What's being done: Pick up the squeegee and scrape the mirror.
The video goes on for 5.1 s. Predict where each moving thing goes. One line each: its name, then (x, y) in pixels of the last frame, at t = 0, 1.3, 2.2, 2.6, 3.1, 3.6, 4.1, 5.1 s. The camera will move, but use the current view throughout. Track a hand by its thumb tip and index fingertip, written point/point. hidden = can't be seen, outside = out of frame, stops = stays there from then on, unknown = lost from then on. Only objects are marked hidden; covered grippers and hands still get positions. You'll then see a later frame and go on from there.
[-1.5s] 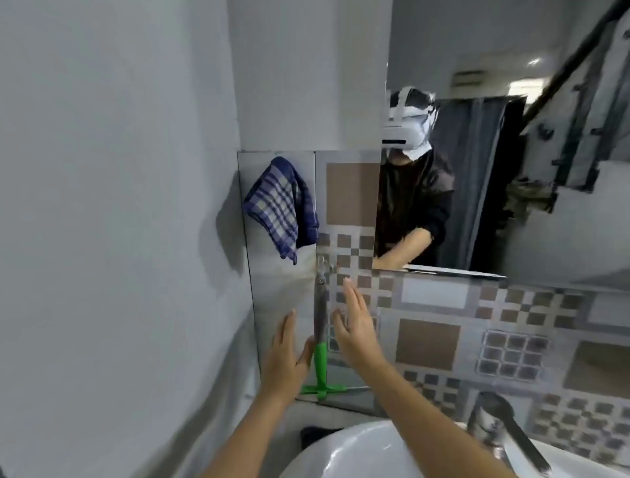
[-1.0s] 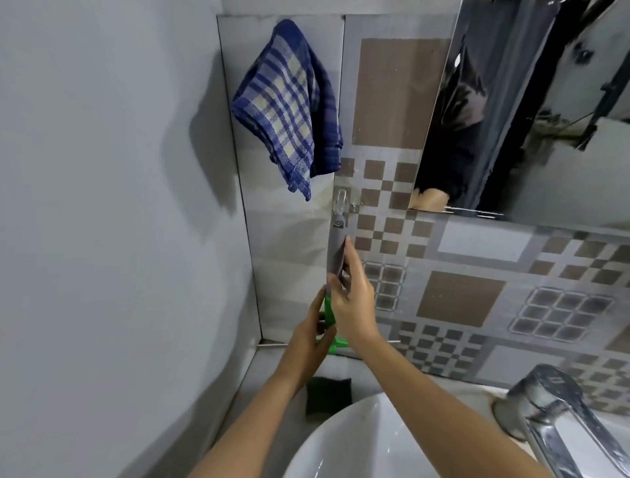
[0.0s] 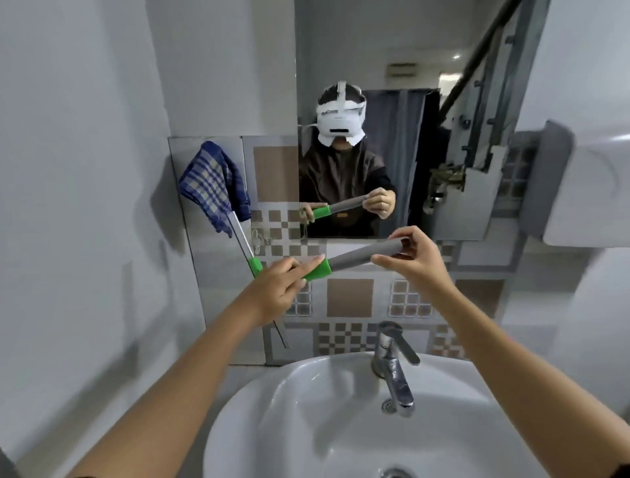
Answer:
green and grey squeegee: (313, 269) outside outside outside outside outside outside outside
left hand: (304, 277)/(322, 248) (327, 22)/outside (350, 100)/(310, 61) (349, 107)/(309, 70) (349, 106)/(309, 73) (351, 104)/(311, 70) (351, 106)/(310, 73) (347, 107)/(312, 75)
right hand: (371, 260)/(387, 240) (448, 20)/outside outside outside outside outside outside (441, 11)/(442, 21)

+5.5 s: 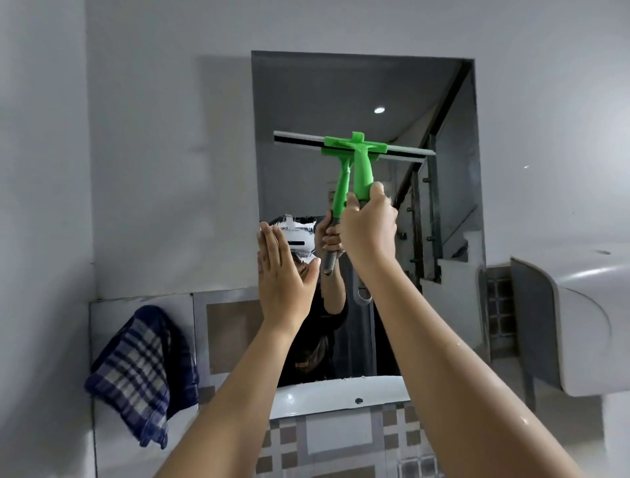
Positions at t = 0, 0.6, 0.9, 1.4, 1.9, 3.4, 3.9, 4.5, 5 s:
green and grey squeegee: (362, 174) (352, 193) (359, 190) (418, 197) (458, 219) (365, 296) (359, 326) (439, 344) (462, 376)
left hand: (316, 257)/(273, 228) (330, 293)/(284, 262) (323, 293)/(275, 260) (348, 292)/(295, 263) (330, 283)/(284, 252) (288, 193)/(279, 156) (292, 221)/(278, 182) (310, 254)/(286, 215) (309, 260)/(287, 219)
right hand: (355, 192)/(360, 197) (361, 216)/(370, 192) (375, 209)/(375, 183) (438, 212)/(432, 183) (478, 241)/(474, 211) (347, 323)/(367, 309) (362, 362)/(381, 325) (454, 381)/(462, 345) (468, 414)/(481, 385)

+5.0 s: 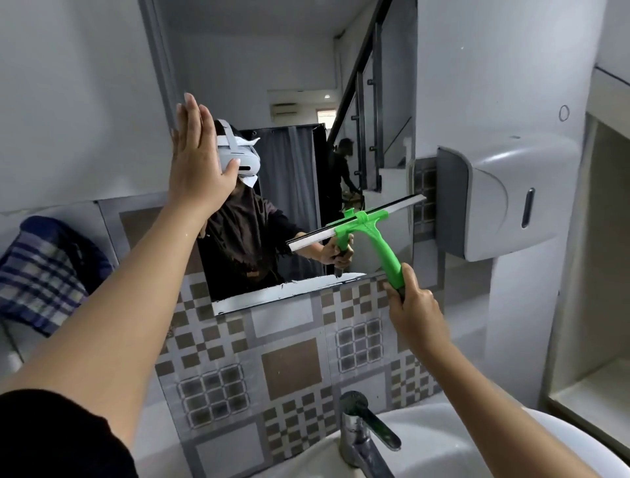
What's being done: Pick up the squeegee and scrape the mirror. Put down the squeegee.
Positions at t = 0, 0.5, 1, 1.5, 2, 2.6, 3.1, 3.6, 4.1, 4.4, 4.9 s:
green and grey squeegee: (387, 255) (331, 285) (293, 295) (343, 290) (389, 293) (376, 306) (335, 321) (299, 347) (309, 336) (307, 331) (221, 338)
left hand: (235, 156)/(201, 105) (232, 156)/(200, 103) (239, 182)/(210, 131) (251, 205)/(223, 159) (254, 204)/(225, 158) (252, 205)/(224, 159) (247, 211)/(223, 162) (243, 235)/(228, 189) (284, 280)/(282, 244) (292, 338)/(297, 301) (206, 373)/(198, 336)
right hand: (389, 284)/(402, 261) (317, 313)/(323, 307) (298, 328)/(314, 297) (366, 323)/(367, 288) (395, 322)/(404, 300) (367, 330)/(368, 330) (322, 345)/(327, 342) (300, 380)/(309, 357) (321, 368)/(323, 333) (324, 348)/(313, 312) (255, 306)/(275, 264)

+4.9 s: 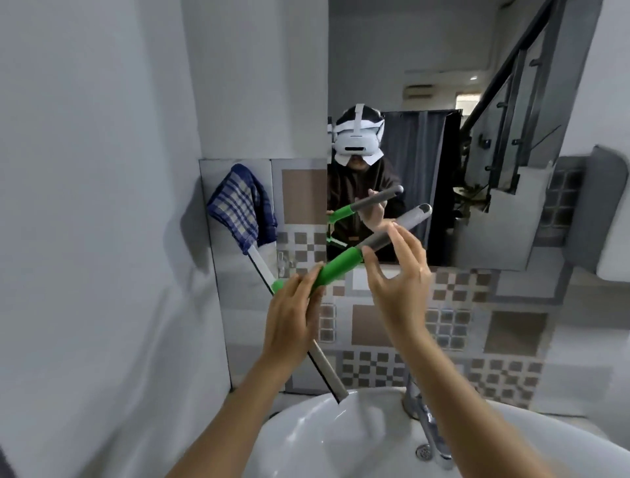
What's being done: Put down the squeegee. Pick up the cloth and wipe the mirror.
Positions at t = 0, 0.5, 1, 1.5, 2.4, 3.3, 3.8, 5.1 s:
green and grey squeegee: (337, 266) (277, 300) (259, 338) (266, 358) (280, 333) stops
blue plaid cloth: (242, 207) (242, 207) (242, 207) (242, 207) (242, 207) (258, 201) (361, 201) outside
left hand: (323, 285)/(321, 262) (272, 318)/(269, 291) (272, 354)/(260, 325) (277, 376)/(264, 343) (250, 321)/(248, 307) (245, 173)/(255, 157) (339, 172)/(347, 159) (382, 83)/(366, 47)
right hand: (366, 249)/(387, 224) (281, 272)/(320, 242) (251, 320)/(271, 281) (261, 344)/(279, 306) (281, 313)/(285, 290) (262, 168)/(258, 164) (369, 154)/(359, 147) outside

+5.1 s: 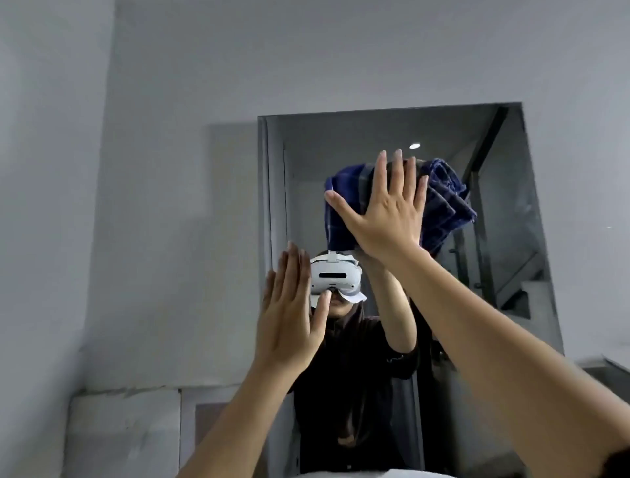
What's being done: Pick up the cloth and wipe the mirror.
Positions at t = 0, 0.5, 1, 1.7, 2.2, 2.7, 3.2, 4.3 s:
blue plaid cloth: (399, 202) (312, 152) (491, 179) (418, 202) (372, 253) (469, 260) (408, 322) (361, 457)
left hand: (326, 291)/(303, 252) (324, 296)/(302, 256) (324, 294)/(301, 256) (322, 345)/(301, 305) (325, 376)/(299, 333) (325, 410)/(300, 363) (305, 239)/(294, 202) (314, 312)/(303, 275)
right hand: (329, 192)/(385, 149) (269, 180)/(271, 125) (440, 152)/(496, 128) (370, 231)/(364, 187) (315, 238)/(350, 202) (414, 286)/(412, 236) (352, 293)/(398, 263) outside/(311, 454)

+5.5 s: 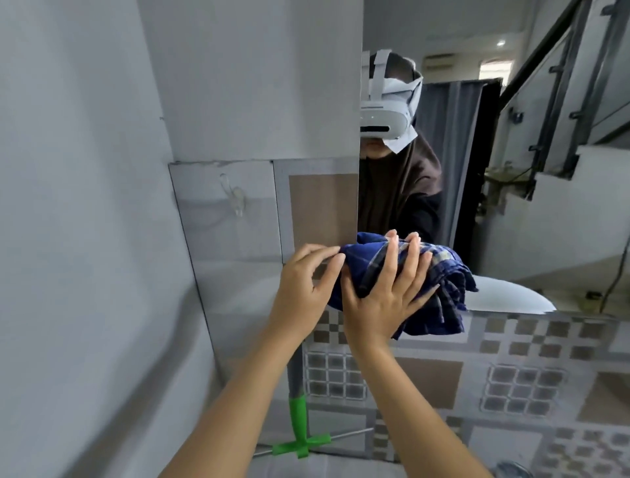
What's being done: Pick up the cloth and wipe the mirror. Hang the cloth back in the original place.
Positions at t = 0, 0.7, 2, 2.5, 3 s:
blue plaid cloth: (406, 284) (401, 282) (350, 380) (265, 258) (233, 234)
left hand: (341, 253)/(343, 243) (343, 244)/(348, 241) (292, 287)/(301, 283) (209, 182)/(217, 170) (199, 175)/(209, 166)
right hand: (347, 259)/(396, 237) (345, 272)/(393, 238) (358, 274)/(351, 275) (270, 172)/(265, 163) (248, 175)/(239, 171)

